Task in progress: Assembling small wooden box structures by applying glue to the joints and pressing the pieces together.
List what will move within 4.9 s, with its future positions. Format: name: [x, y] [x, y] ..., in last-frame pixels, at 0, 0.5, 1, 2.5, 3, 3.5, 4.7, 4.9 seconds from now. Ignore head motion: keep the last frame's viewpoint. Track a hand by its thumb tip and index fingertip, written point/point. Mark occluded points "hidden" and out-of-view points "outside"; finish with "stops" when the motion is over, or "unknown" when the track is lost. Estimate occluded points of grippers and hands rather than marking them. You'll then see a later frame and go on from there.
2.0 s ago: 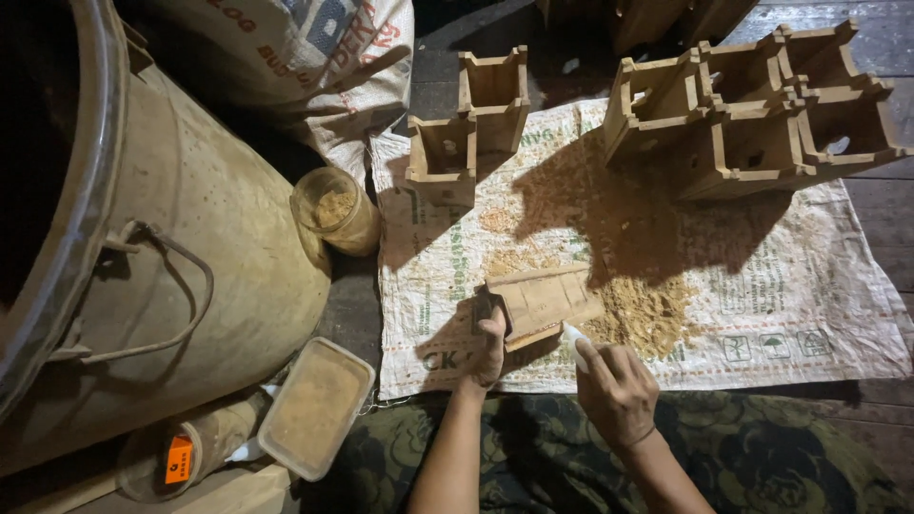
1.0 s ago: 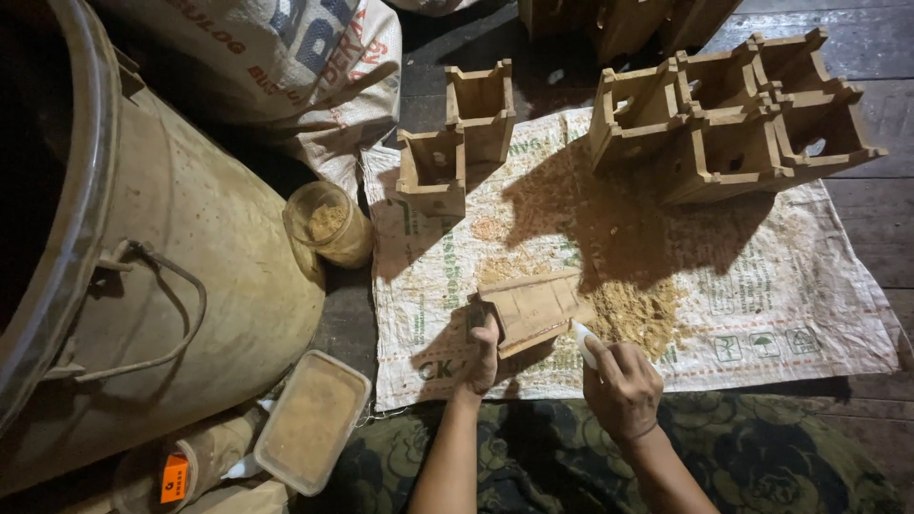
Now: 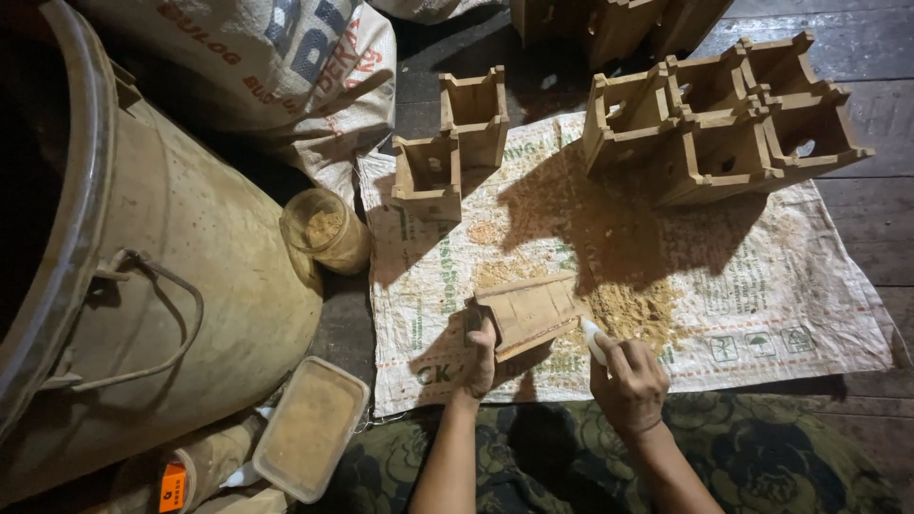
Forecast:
tapered wooden box: [528, 314] [527, 312] [528, 310] [517, 316] [508, 312] [478, 325] [608, 392] [593, 386]
small white glue bottle: [596, 341] [616, 333] [604, 344] [663, 344] [892, 419] [858, 440] [906, 457] [906, 457]
left hand: [468, 324]/[496, 293] [457, 319]/[473, 291] [461, 320]/[471, 297] [466, 327]/[467, 297] [526, 332]/[498, 330] [461, 315]/[484, 286] [562, 422]/[568, 404] [547, 426]/[542, 417]
right hand: [596, 340]/[596, 339] [612, 335]/[623, 330] [599, 353]/[615, 341] [659, 351]/[663, 343] [862, 402]/[886, 408] [834, 422]/[863, 429] [663, 416]/[639, 385] [646, 411]/[668, 415]

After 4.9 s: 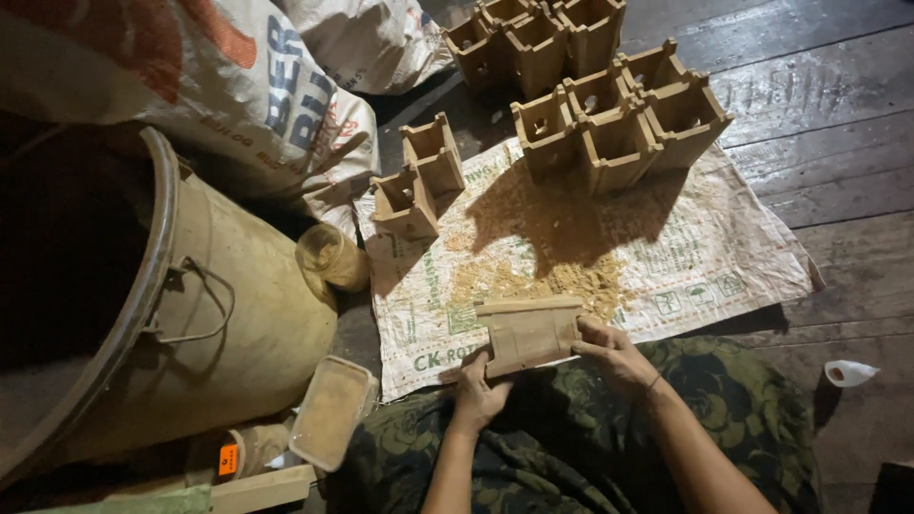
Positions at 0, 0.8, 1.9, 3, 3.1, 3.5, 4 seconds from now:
tapered wooden box: [530, 334] [472, 318] [486, 318] [489, 314] [487, 314] [482, 313] [478, 311]
left hand: [503, 376]/[498, 369] [455, 337]/[450, 328] [477, 339]/[471, 323] [483, 331]/[479, 334] [482, 332]/[480, 332] [474, 333]/[473, 324] [472, 329]/[470, 331]
right hand: [568, 344]/[587, 344] [612, 309]/[611, 284] [543, 320]/[544, 312] [518, 327]/[530, 311] [517, 332]/[528, 309] [528, 343]/[510, 316] [538, 338]/[517, 317]

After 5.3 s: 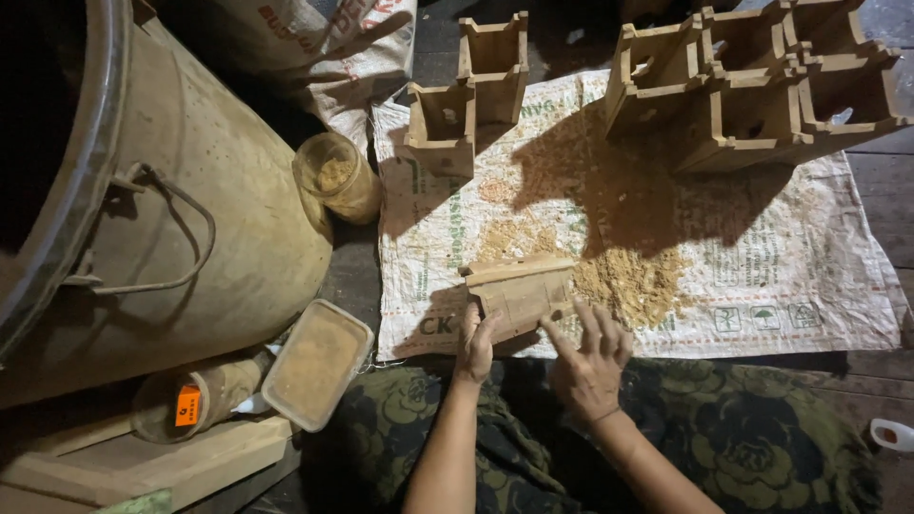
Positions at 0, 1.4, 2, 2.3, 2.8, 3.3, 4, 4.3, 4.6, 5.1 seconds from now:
left hand: [503, 312]/[501, 294] [505, 309]/[496, 285] [536, 348]/[508, 294] [529, 334]/[503, 286] [525, 323]/[503, 285] stops
right hand: [570, 343]/[546, 318] [569, 342]/[544, 318] [625, 315]/[629, 300] [627, 306]/[634, 301] [578, 298]/[581, 307] [566, 321]/[546, 311] [547, 343]/[525, 330] [549, 344]/[527, 327] [552, 343]/[530, 326] [655, 316]/[659, 300]

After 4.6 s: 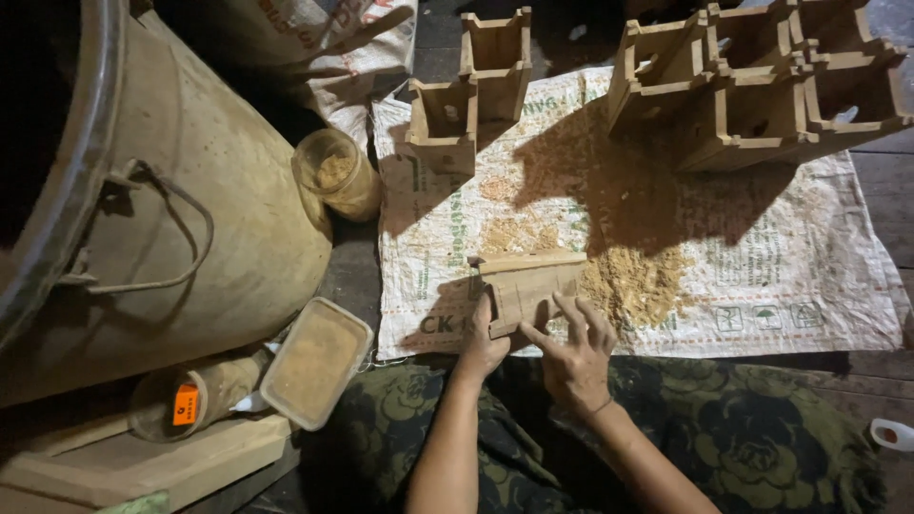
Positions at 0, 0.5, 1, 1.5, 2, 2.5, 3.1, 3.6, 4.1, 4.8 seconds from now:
right hand: [552, 342]/[529, 325] [654, 314]/[658, 298] [585, 299]/[590, 307] [530, 331]/[516, 326] [533, 336]/[510, 320] [520, 348]/[500, 330] [660, 309]/[664, 297] [645, 307]/[647, 310] [518, 332]/[504, 323] [524, 341]/[495, 325]

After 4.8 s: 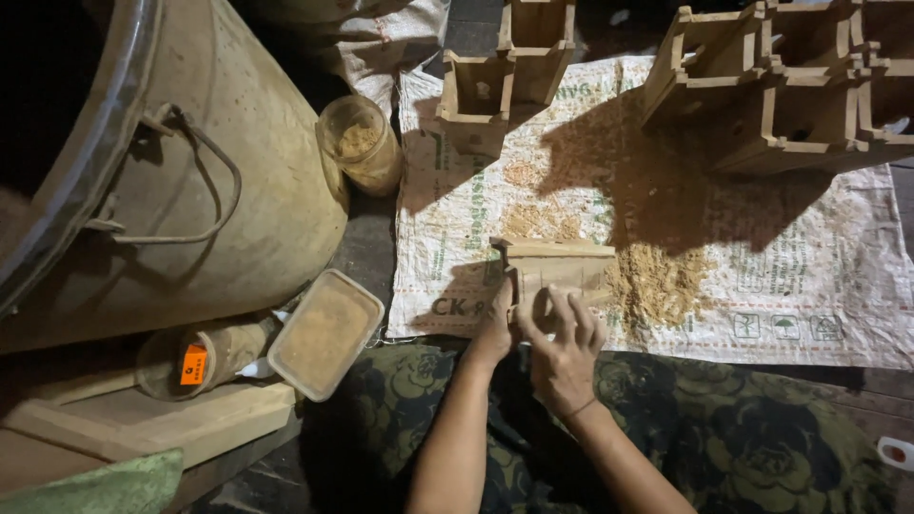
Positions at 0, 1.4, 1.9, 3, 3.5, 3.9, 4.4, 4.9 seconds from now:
right hand: [543, 330]/[516, 312] [585, 333]/[562, 301] [602, 330]/[576, 299] [633, 323]/[614, 300] [601, 312]/[571, 295] [561, 329]/[527, 311] [547, 329]/[520, 312] [584, 352]/[572, 335]

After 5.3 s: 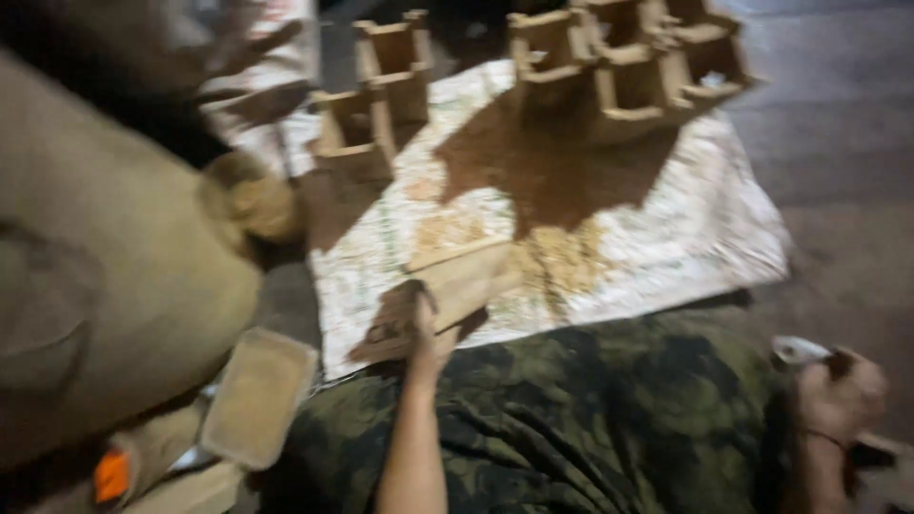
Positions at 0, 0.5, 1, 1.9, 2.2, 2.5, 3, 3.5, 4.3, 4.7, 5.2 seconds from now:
tapered wooden box: [464, 283] [473, 281] [472, 283] [478, 279] [483, 278] [484, 279] [479, 280] stops
small white glue bottle: [800, 351] [800, 351] [808, 345] [469, 336] [439, 348] [417, 356] [408, 355] [414, 352] [429, 344] [445, 336] [442, 340]
left hand: [462, 314]/[429, 286] [457, 314]/[445, 289] [469, 311]/[447, 276] [475, 319]/[439, 283] [475, 325]/[439, 289] [444, 306]/[443, 287] [467, 328]/[441, 287] [445, 308]/[440, 288] [475, 321]/[436, 289] stops
right hand: [820, 366]/[829, 346] [774, 349]/[806, 352] [808, 332]/[809, 346] [503, 338]/[505, 317] [485, 342]/[481, 327] [470, 348]/[464, 331] [465, 353]/[455, 334] [462, 354]/[457, 331] [483, 335]/[473, 319] [490, 324]/[492, 319] [484, 330]/[485, 325]

